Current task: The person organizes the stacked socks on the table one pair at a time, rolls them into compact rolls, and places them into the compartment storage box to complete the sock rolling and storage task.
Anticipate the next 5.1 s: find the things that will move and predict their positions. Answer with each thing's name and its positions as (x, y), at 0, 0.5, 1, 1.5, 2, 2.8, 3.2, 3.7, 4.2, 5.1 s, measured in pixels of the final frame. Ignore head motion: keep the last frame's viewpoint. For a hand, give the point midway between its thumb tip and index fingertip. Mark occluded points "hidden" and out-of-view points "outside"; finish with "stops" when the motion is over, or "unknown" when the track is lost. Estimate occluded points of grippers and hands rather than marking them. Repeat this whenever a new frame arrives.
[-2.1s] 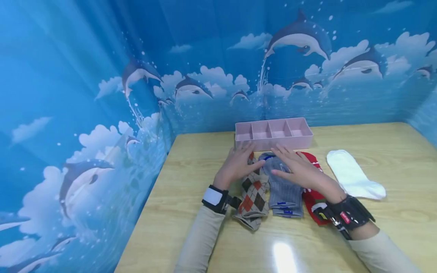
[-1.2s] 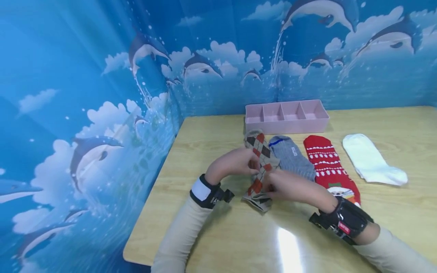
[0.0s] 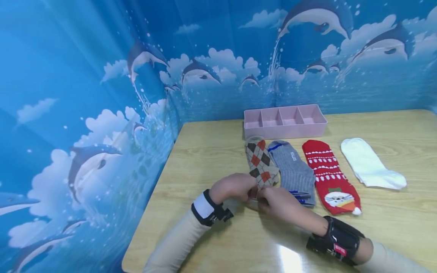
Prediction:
left hand: (249, 199) (251, 197) (254, 197) (255, 199) (254, 195) (255, 192) (253, 196) (253, 194) stops
right hand: (259, 206) (258, 207) (261, 205) (262, 197) (261, 196) (261, 199) (262, 195) (264, 196) (261, 198) (262, 189)

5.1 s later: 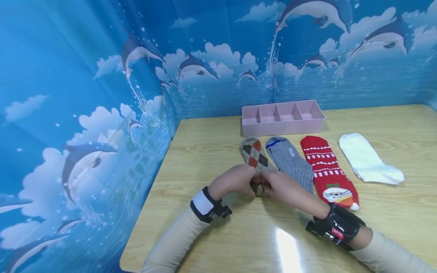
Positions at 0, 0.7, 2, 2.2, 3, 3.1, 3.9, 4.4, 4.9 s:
right hand: (260, 186) (258, 193) (263, 199) (261, 196) (260, 191) stops

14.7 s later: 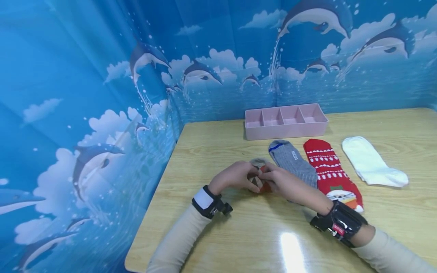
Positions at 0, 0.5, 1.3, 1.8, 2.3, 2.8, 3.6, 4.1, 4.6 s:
pair of brown and orange argyle socks: (261, 178) (259, 177) (259, 179) (261, 185) (261, 184) (260, 185) (259, 185) (263, 184) (258, 191)
left hand: (259, 186) (256, 188) (260, 185) (257, 197) (260, 191) (254, 192) (253, 190) (256, 189) (258, 188)
right hand: (262, 181) (262, 184) (263, 189) (262, 194) (262, 186) (262, 183) (265, 184) (265, 191) (265, 193)

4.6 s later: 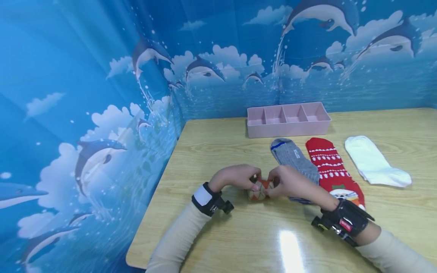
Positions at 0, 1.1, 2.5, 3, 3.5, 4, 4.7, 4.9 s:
pair of brown and orange argyle socks: (259, 190) (262, 187) (260, 181) (255, 165) (260, 124) (258, 105) (253, 119) (254, 120)
left hand: (259, 186) (257, 186) (255, 187) (252, 169) (255, 125) (247, 122) (250, 125) (250, 124)
right hand: (267, 192) (270, 191) (263, 189) (256, 171) (260, 126) (260, 110) (255, 121) (254, 123)

